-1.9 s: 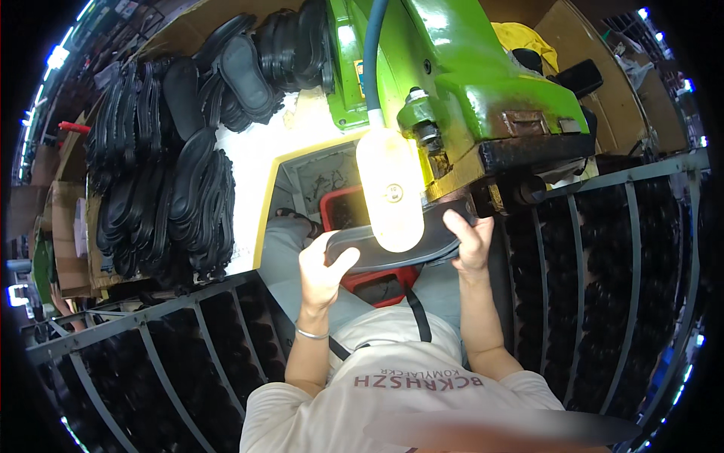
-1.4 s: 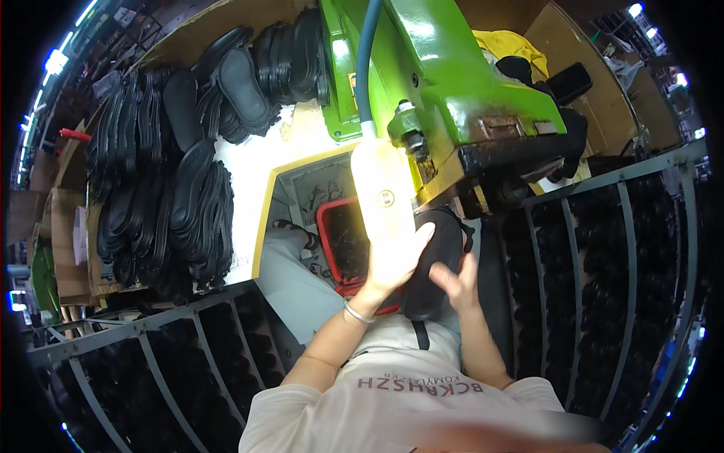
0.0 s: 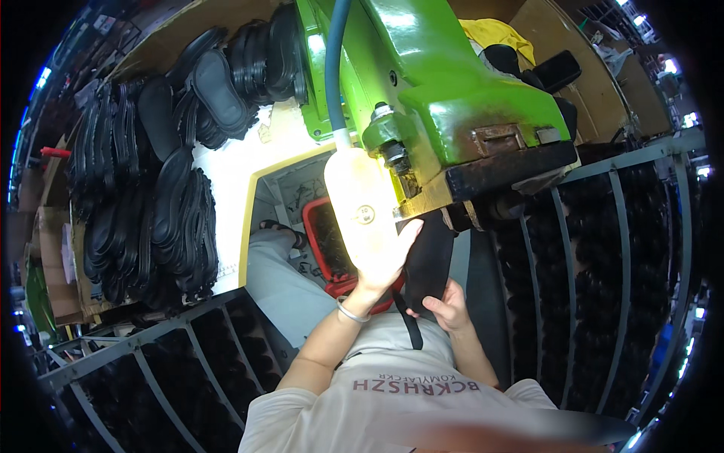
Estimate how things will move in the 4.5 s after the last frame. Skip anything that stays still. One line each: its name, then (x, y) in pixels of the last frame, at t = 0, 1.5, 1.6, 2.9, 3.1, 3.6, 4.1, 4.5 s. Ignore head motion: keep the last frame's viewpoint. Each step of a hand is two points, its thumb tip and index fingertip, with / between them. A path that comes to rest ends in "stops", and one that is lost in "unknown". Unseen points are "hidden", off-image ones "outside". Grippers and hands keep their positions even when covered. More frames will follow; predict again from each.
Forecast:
black shoe sole: (428, 263) (440, 244) (441, 246) (417, 258) (419, 260) (419, 238) (398, 266) (400, 262)
left hand: (402, 223)/(395, 222) (406, 235)/(401, 225) (403, 238)/(399, 228) (413, 236)/(408, 228) (406, 239)/(401, 230) (379, 244)/(368, 223) (372, 296)/(361, 283) (393, 249)/(389, 237)
right hand: (425, 300)/(421, 281) (476, 258)/(471, 247) (481, 255)/(477, 244) (420, 262)/(425, 247) (424, 288)/(424, 275) (476, 203)/(478, 192) (407, 228)/(415, 197) (410, 232)/(416, 226)

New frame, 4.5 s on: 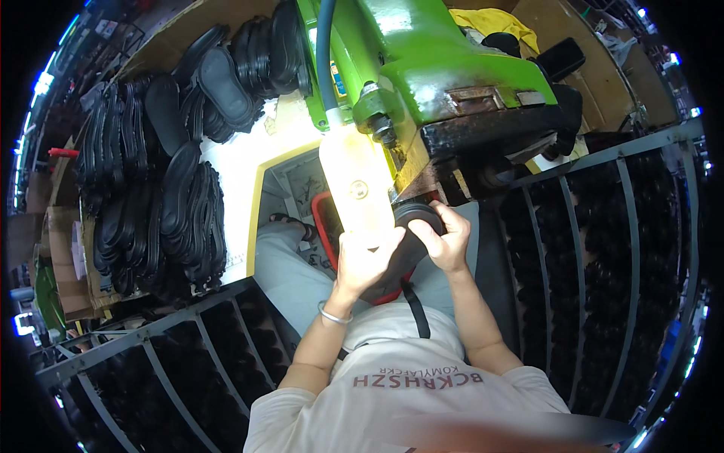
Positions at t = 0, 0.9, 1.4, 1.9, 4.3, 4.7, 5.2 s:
black shoe sole: (404, 249) (407, 225) (394, 242) (408, 245) hidden hidden hidden
black shoe sole: (226, 86) (226, 86) (226, 86) (226, 86) (224, 101) (392, 254) (424, 250)
left hand: (397, 237)/(393, 225) (369, 251)/(356, 233) (342, 242)/(324, 230) (409, 282)/(400, 272) (237, 142)/(223, 142) (355, 244)/(329, 225) (409, 219)/(400, 230)
right hand: (413, 218)/(419, 212) (440, 211)/(445, 196) (432, 214)/(436, 207) (410, 209)/(412, 205) (410, 232)/(407, 229) (396, 285)/(396, 245) (409, 294)/(405, 261)

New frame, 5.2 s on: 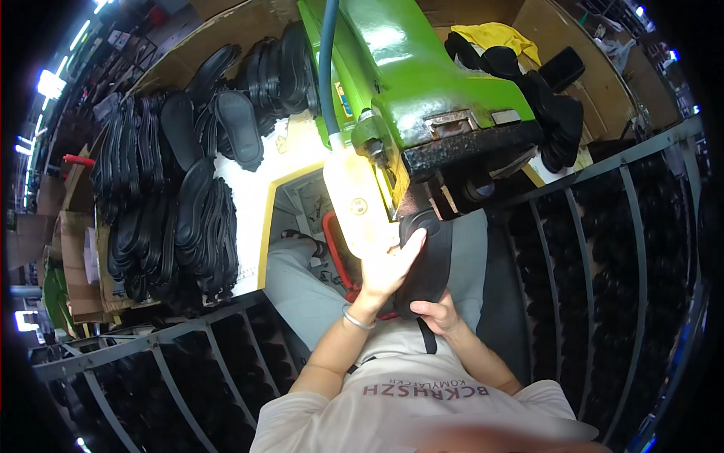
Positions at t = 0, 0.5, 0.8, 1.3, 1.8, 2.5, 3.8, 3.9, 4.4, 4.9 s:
black shoe sole: (427, 263) (452, 235) (402, 238) (400, 264) (448, 253) (354, 249) (569, 108) (570, 103) (569, 110) (569, 110)
black shoe sole: (239, 129) (239, 129) (239, 129) (239, 129) (239, 129) (239, 129) (230, 111) (229, 110) (265, 184) (431, 262)
left hand: (415, 234)/(406, 245) (403, 240)/(397, 226) (361, 257)/(357, 240) (398, 251)/(396, 235) (414, 252)/(405, 238) (331, 252)/(325, 236) (265, 96)/(254, 97) (270, 111)/(246, 109) (254, 207)/(226, 204) (431, 248)/(425, 241)
right hand: (416, 307)/(412, 275) (494, 235)/(501, 210) (459, 220)/(466, 199) (410, 228)/(419, 202) (489, 276)/(491, 262) (425, 225)/(425, 195) (566, 124)/(581, 129) (568, 136)/(582, 137) (443, 229)/(447, 207) (428, 294)/(423, 273)

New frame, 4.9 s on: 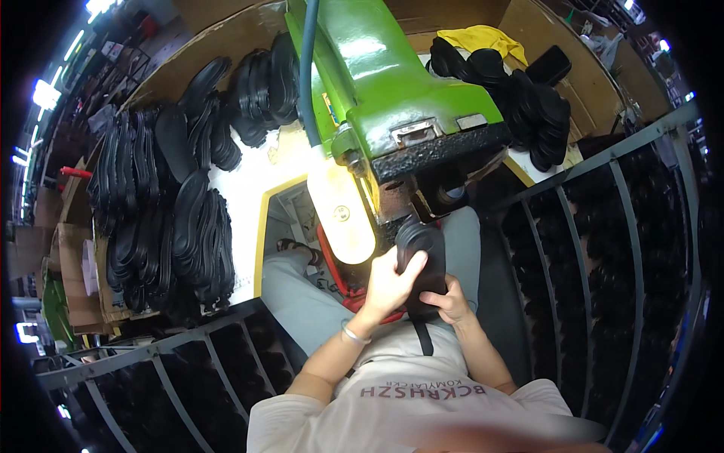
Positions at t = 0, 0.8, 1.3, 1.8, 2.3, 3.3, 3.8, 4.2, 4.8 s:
black shoe sole: (422, 266) (449, 231) (399, 244) (435, 228) (373, 267) (444, 240) (378, 263) (415, 259) (500, 126)
left hand: (421, 252)/(416, 246) (410, 237)/(405, 232) (362, 264)/(354, 245) (411, 237)/(403, 227) (338, 274)/(331, 261) (399, 247)/(390, 229) (340, 272)/(327, 266) (416, 284)/(408, 266) (517, 157)/(494, 116)
right hand: (421, 297)/(417, 278) (496, 203)/(500, 187) (447, 215)/(449, 185) (491, 180)/(495, 157) (420, 226)/(427, 200) (481, 231)/(482, 222) (400, 238)/(409, 190) (403, 237)/(426, 207) (559, 173)/(564, 177)

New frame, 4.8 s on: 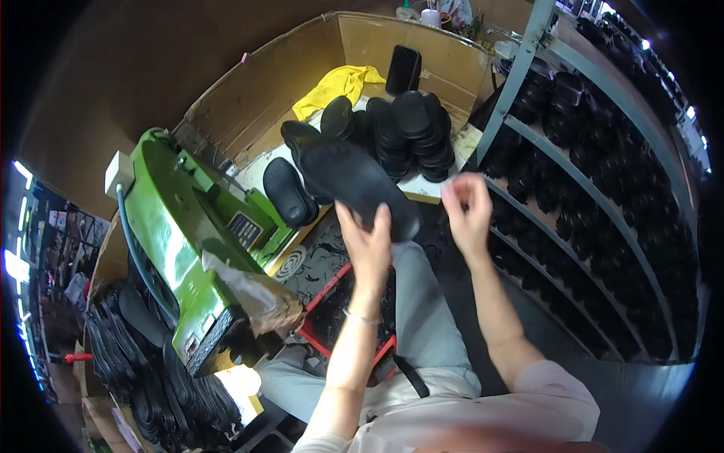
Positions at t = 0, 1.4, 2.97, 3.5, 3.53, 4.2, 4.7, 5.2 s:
black shoe sole: (358, 187) (417, 115) (594, 138) hidden hidden hidden hidden hidden
double stack of black soles: (409, 138) (413, 141) (577, 145) (626, 57) (619, 50) (586, 44) stops
left hand: (386, 206)/(347, 181) (379, 162)/(384, 172) (536, 97)/(536, 100) unknown
right hand: (442, 186)/(450, 186) (448, 116)/(439, 120) (627, 188)/(607, 160) unknown

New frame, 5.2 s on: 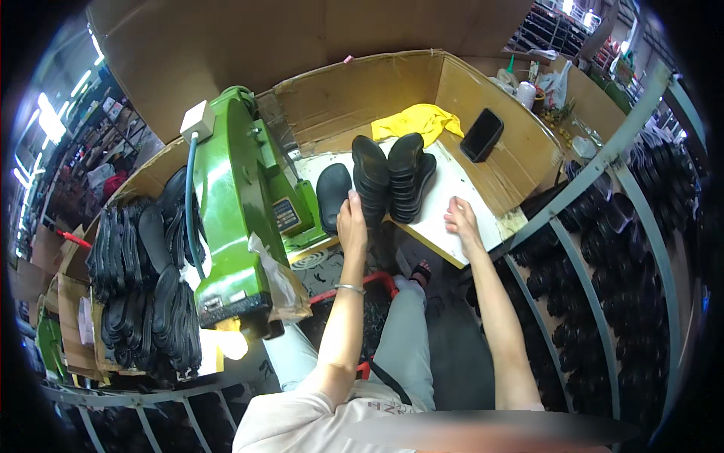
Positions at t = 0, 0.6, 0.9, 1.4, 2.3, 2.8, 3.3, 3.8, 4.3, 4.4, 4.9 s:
double stack of black soles: (390, 179) (414, 192) (444, 229) (462, 261) hidden (698, 295) (691, 265) (679, 231) hidden hidden hidden
left hand: (352, 192)/(351, 199) (389, 181)/(389, 185) (418, 209)/(407, 210) (414, 246)/(436, 240) unknown
right hand: (452, 199)/(455, 199) (436, 195)/(452, 185) (462, 246)/(482, 233) (464, 294)/(488, 269) unknown

